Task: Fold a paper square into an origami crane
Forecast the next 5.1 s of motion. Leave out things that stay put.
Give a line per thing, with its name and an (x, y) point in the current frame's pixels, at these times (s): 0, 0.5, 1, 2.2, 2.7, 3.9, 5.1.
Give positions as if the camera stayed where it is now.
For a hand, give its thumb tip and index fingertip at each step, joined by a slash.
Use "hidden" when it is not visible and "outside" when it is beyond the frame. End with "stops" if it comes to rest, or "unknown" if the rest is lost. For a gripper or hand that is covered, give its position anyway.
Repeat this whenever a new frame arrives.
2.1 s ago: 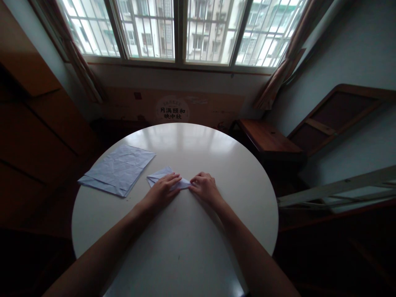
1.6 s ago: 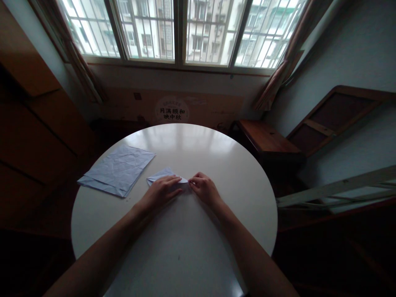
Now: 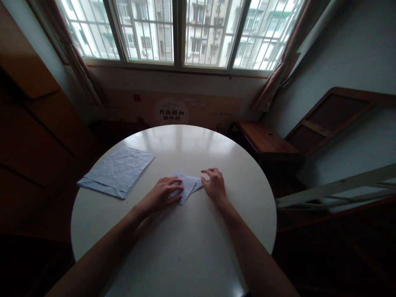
folded pale blue origami paper: (184, 186) (182, 182) (182, 176) (185, 178) (182, 177) (184, 177) (190, 178)
left hand: (180, 197)/(185, 191) (179, 198)/(182, 184) (176, 187)/(179, 184) (181, 195)/(184, 189) (179, 192)/(180, 186) (182, 194)/(181, 190) (175, 190)/(175, 192)
right hand: (203, 177)/(201, 172) (185, 192)/(183, 184) (190, 186)/(185, 183) (191, 186)/(190, 179) (186, 191)/(184, 185) (184, 191)/(180, 190) (191, 187)/(192, 191)

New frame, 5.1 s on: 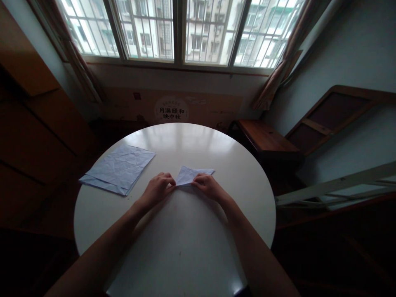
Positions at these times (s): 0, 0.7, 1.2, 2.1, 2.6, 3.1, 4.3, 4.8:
left hand: (176, 187)/(176, 189) (179, 186)/(178, 188) (177, 186)/(178, 188) (179, 188)/(185, 187) (181, 192)/(191, 186) (181, 191)/(187, 182) (179, 185)/(179, 172) (188, 197)/(190, 181)
right hand: (192, 184)/(193, 188) (188, 186)/(188, 184) (189, 184)/(188, 184) (191, 181)/(190, 179) (191, 181)/(191, 178) (200, 177)/(199, 172) (195, 178)/(194, 180) (191, 181)/(191, 179)

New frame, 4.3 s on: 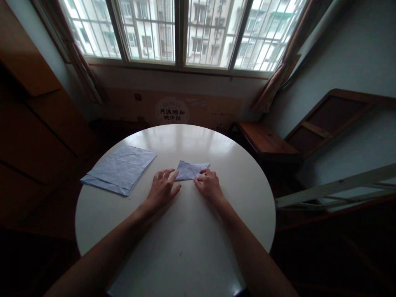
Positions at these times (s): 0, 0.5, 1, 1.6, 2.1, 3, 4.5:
folded pale blue origami paper: (191, 171) (188, 171) (184, 175) (186, 183) (186, 189) (180, 184) (181, 185)
left hand: (180, 185)/(179, 173) (188, 198)/(190, 182) (184, 193)/(186, 181) (179, 185)/(181, 183) (180, 188)/(185, 187) (184, 200)/(188, 189) (180, 190)/(186, 187)
right hand: (195, 179)/(194, 181) (192, 182)/(191, 180) (193, 180)/(191, 173) (186, 187)/(183, 188) (199, 182)/(191, 176) (189, 191)/(186, 191) (190, 187)/(192, 187)

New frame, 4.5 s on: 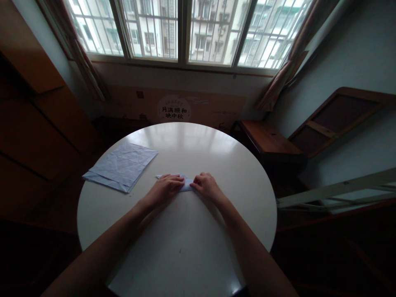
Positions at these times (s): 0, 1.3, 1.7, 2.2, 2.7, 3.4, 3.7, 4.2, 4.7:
left hand: (181, 188)/(187, 185) (181, 189)/(188, 186) (180, 188)/(187, 185) (179, 188)/(186, 184) (179, 187)/(186, 184) (177, 182)/(181, 180) (175, 181)/(179, 179) (174, 185)/(179, 182) (178, 186)/(182, 178)
right hand: (191, 185)/(193, 185) (199, 184)/(201, 184) (201, 177)/(201, 178) (198, 182)/(198, 183) (204, 178)/(198, 176) (192, 185)/(186, 179) (185, 191)/(180, 186) (201, 178)/(198, 181) (185, 187)/(181, 181)

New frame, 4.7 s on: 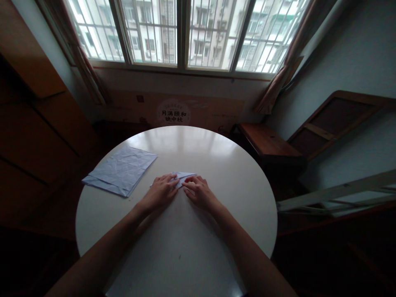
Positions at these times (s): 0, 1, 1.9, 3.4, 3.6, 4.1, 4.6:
folded pale blue origami paper: (180, 181) (183, 187) (185, 193) (187, 191) stops
left hand: (177, 189)/(181, 181) (185, 201)/(191, 191) (181, 192)/(186, 191) (180, 188)/(185, 185) (181, 190)/(187, 185) (181, 188)/(187, 180) (181, 193)/(183, 194)
right hand: (185, 191)/(180, 185) (186, 196)/(184, 190) (190, 191)/(188, 191) (190, 183)/(194, 184) (192, 182)/(194, 183) (189, 186)/(187, 184) (194, 184)/(190, 174)

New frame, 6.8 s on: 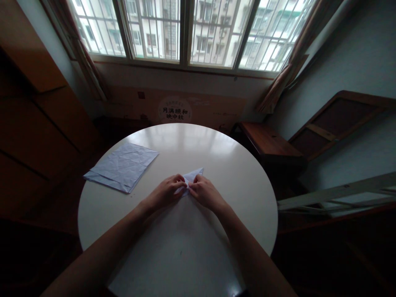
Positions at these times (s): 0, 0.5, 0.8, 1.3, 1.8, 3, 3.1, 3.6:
left hand: (184, 191)/(189, 188) (183, 193)/(186, 192) (182, 188)/(186, 186) (184, 194)/(184, 188) (183, 194)/(182, 190) (172, 181)/(180, 173) (172, 184)/(183, 179) (177, 186)/(185, 180)
right hand: (189, 189)/(189, 190) (190, 187)/(188, 187) (190, 186)/(189, 187) (192, 184)/(194, 188) (192, 185)/(196, 190) (195, 181)/(193, 173) (195, 181)/(192, 175) (189, 187)/(183, 178)

